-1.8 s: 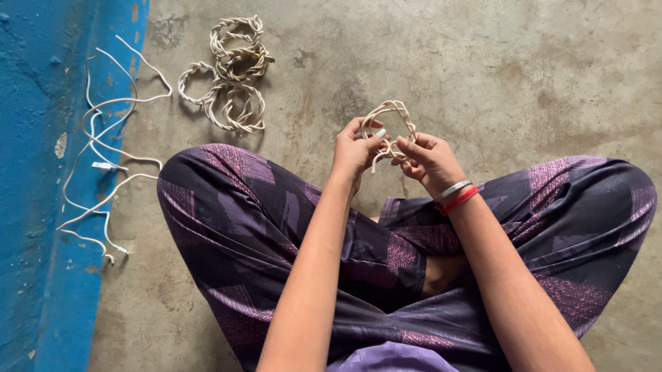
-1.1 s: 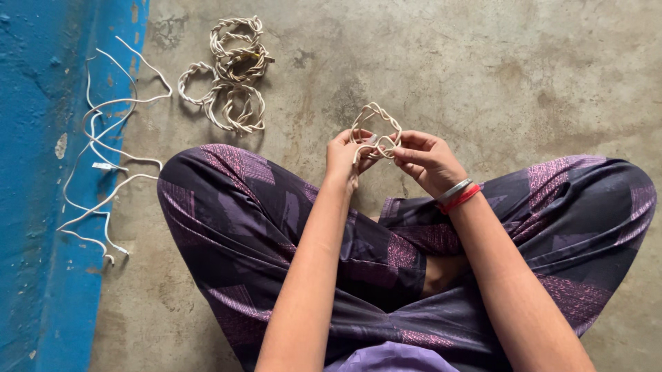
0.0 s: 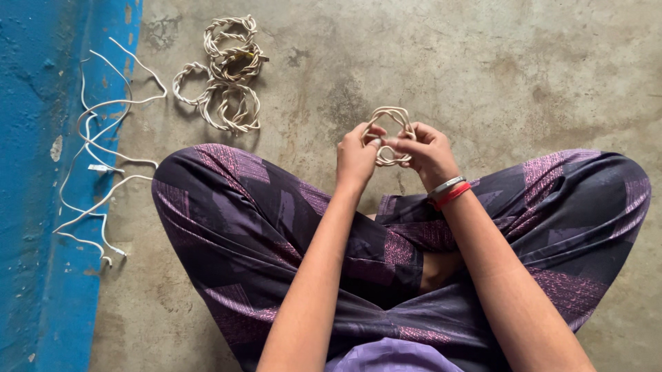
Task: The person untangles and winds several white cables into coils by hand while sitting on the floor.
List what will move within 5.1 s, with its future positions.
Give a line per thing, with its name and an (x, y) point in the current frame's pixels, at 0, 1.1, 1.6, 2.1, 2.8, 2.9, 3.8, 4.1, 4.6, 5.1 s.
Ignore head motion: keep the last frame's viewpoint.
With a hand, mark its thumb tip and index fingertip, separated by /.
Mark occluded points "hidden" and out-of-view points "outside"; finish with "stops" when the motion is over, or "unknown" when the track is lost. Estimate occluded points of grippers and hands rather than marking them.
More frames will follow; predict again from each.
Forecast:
white cable: (391, 134) (383, 129) (398, 129) (395, 132) (388, 139) (408, 129) (386, 112) (389, 113) (376, 115) (380, 142)
left hand: (379, 138)/(384, 133) (354, 114)/(359, 119) (357, 120)/(360, 125) (373, 129)/(382, 133) (333, 121)/(335, 118) (327, 117)/(327, 115) (283, 69)/(271, 76) (302, 67)/(273, 36) (366, 122)/(368, 121) (373, 138)/(381, 139)
right hand: (397, 139)/(403, 136) (414, 123)/(415, 121) (413, 131)/(407, 128) (410, 131)/(405, 127) (421, 116)/(410, 130) (429, 110)/(423, 132) (450, 108)/(444, 124) (431, 120)/(419, 128) (413, 135)/(409, 112) (422, 124)/(416, 121)

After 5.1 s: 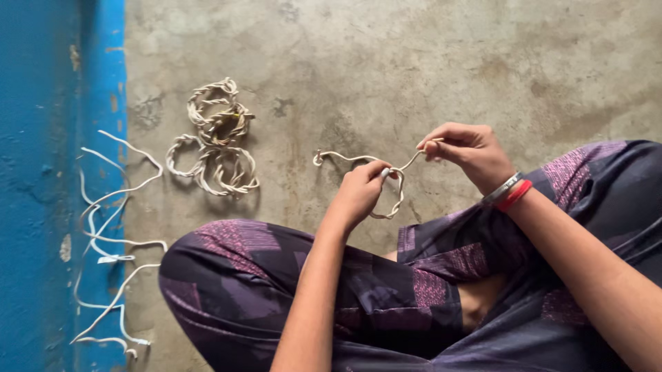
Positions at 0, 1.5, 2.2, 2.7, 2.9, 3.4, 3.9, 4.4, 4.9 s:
white cable: (391, 174) (395, 176) (393, 194) (399, 193) (402, 187) (388, 185) (377, 184) (389, 169) (399, 181)
left hand: (383, 171)/(390, 168) (386, 162)/(394, 167) (381, 157)/(388, 165) (390, 174)/(389, 158) (394, 173)/(387, 166) (359, 153)/(358, 160) (296, 149)/(313, 151) (369, 149)/(364, 159) (377, 164)/(377, 155)
right hand: (430, 148)/(422, 146) (434, 136)/(433, 138) (394, 183)/(395, 181) (404, 170)/(399, 167) (406, 164)/(403, 160) (402, 170)/(399, 162) (395, 170)/(393, 170) (408, 154)/(409, 156) (417, 139)/(400, 148)

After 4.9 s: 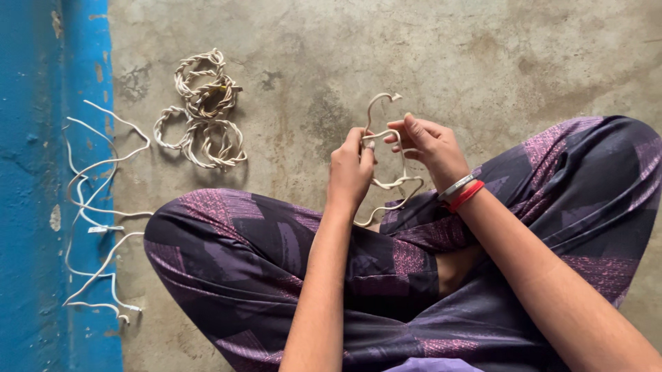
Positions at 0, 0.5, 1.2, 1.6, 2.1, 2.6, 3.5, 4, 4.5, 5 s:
white cable: (391, 163) (403, 175) (400, 168) (383, 171) (375, 183) (369, 167) (384, 166) (399, 143) (380, 125) (370, 132)
left hand: (370, 145)/(370, 136) (388, 165)/(392, 148) (383, 148)/(389, 158) (375, 141)/(384, 153) (378, 146)/(378, 152) (373, 136)/(359, 149) (376, 132)/(370, 137) (330, 115)/(341, 127) (375, 136)/(379, 133) (345, 119)/(360, 127)
right hand: (410, 120)/(392, 130) (431, 100)/(407, 109) (448, 102)/(445, 94) (429, 135)/(424, 132) (396, 156)/(390, 158) (392, 142)/(374, 154) (388, 145)/(380, 147) (422, 130)/(421, 106) (402, 131)/(394, 107) (389, 151)/(376, 125)

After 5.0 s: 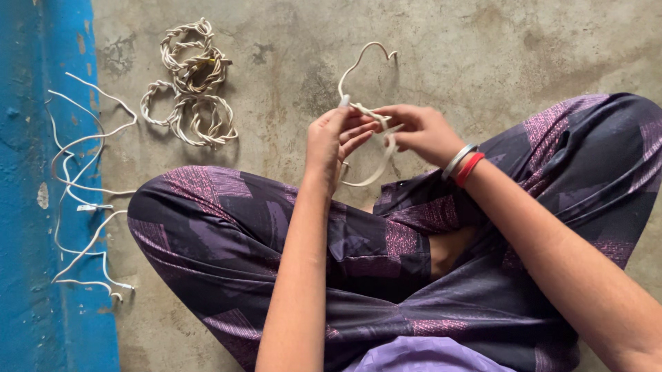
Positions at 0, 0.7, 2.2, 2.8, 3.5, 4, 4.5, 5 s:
white cable: (370, 116) (381, 139) (380, 162) (374, 148) (375, 146) (359, 152) (358, 143) (367, 127)
left hand: (345, 103)/(361, 110) (387, 133)/(395, 140) (370, 160)/(386, 157) (353, 118)/(366, 124) (355, 120)/(368, 116) (348, 126)/(349, 119) (349, 126)/(354, 115) (369, 135)/(368, 118)
right hand: (390, 136)/(377, 109) (415, 101)/(411, 85) (409, 137)/(405, 135) (395, 164)/(387, 161) (397, 174)/(391, 172) (394, 176)/(387, 174) (386, 160)/(379, 156) (385, 148)/(386, 143)

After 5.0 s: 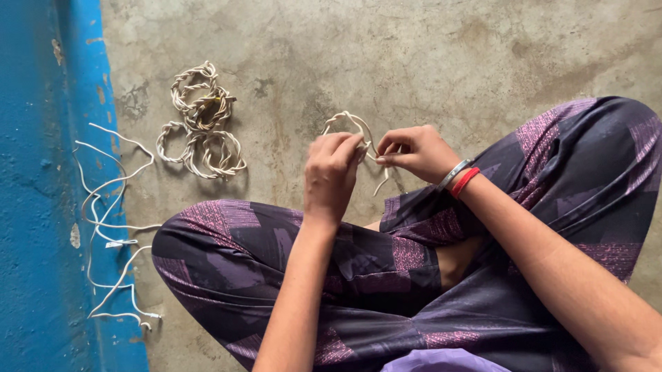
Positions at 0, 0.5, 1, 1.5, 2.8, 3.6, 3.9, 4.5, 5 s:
white cable: (358, 142) (364, 133) (354, 136) (356, 137) (355, 136) (369, 120) (380, 102) (369, 148) (344, 141)
left hand: (359, 149)/(357, 133) (377, 148)/(367, 146) (362, 154)/(354, 157) (365, 163)/(358, 153) (363, 154)/(366, 145) (339, 159)/(349, 167) (242, 151)/(249, 115) (365, 165)/(353, 134) (317, 141)/(308, 175)
right hand: (379, 159)/(380, 154) (377, 163)/(376, 162) (397, 114)/(381, 115) (403, 107)/(377, 111) (372, 151)/(371, 146) (437, 71)/(437, 65) (428, 97)/(424, 92) (368, 166)/(355, 137) (372, 88)/(372, 73)

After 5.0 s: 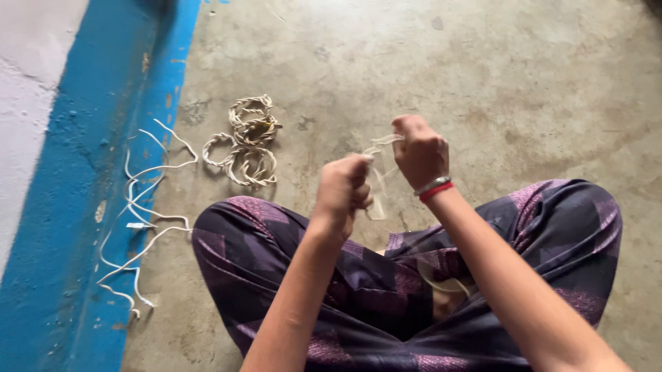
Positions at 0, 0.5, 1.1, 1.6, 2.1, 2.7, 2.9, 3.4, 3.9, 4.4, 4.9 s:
white cable: (376, 160) (212, 173) (110, 188) (124, 187) stops
twisted white cable coil: (255, 166) (255, 166) (255, 166) (252, 164) (257, 165) (339, 161) (367, 177) (384, 169) (383, 168) (376, 171) (374, 170)
left hand: (363, 151)/(352, 174) (177, 173)/(178, 195) (169, 177)/(122, 173) (265, 145)/(258, 142) (281, 164)/(277, 161) (348, 153)/(339, 144) (374, 161)/(374, 161) (360, 165)/(364, 168) (370, 162)/(363, 165) (362, 156)/(363, 155) (358, 146)/(363, 154)
right hand: (396, 135)/(398, 125) (403, 167)/(419, 117) (389, 177)/(394, 138) (388, 176)/(391, 143) (384, 175)/(390, 145) (379, 175)/(381, 149) (371, 182)/(376, 150) (396, 156)/(396, 153) (387, 160)/(395, 166) (382, 165)/(390, 186) (383, 170)/(384, 171)

